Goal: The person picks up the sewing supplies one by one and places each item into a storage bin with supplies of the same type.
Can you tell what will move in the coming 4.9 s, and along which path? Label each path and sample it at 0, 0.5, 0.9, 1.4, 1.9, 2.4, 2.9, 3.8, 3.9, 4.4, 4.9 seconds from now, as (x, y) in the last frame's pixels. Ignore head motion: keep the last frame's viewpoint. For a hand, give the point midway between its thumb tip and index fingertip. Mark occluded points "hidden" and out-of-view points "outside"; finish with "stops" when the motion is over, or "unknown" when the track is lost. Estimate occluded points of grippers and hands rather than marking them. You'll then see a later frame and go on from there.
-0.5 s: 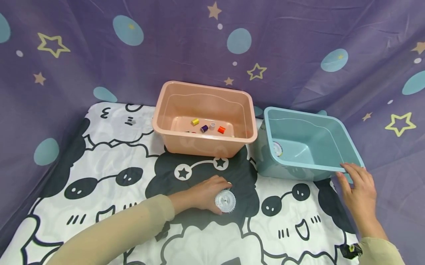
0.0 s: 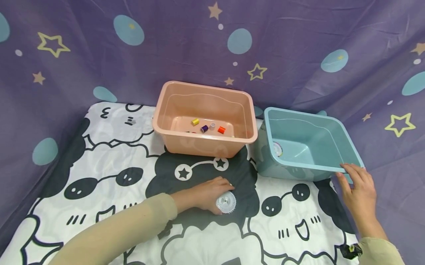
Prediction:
round white pin wheel: (226, 202) (225, 203) (225, 203) (224, 203) (224, 198) (227, 189) (234, 181) (250, 162) (252, 158) (269, 139) (284, 134)
left hand: (224, 201) (222, 202) (221, 202) (219, 203) (218, 198) (222, 190) (229, 182) (246, 162) (248, 157) (264, 140) (280, 135)

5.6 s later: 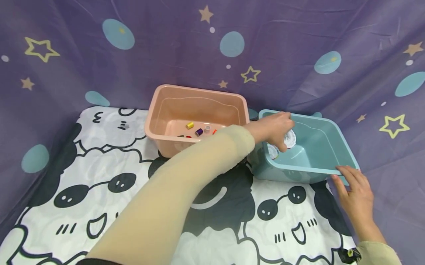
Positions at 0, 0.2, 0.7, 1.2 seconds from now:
round white pin wheel: (288, 138) (290, 141) (294, 145) (279, 161)
left hand: (283, 139) (284, 142) (289, 146) (291, 145)

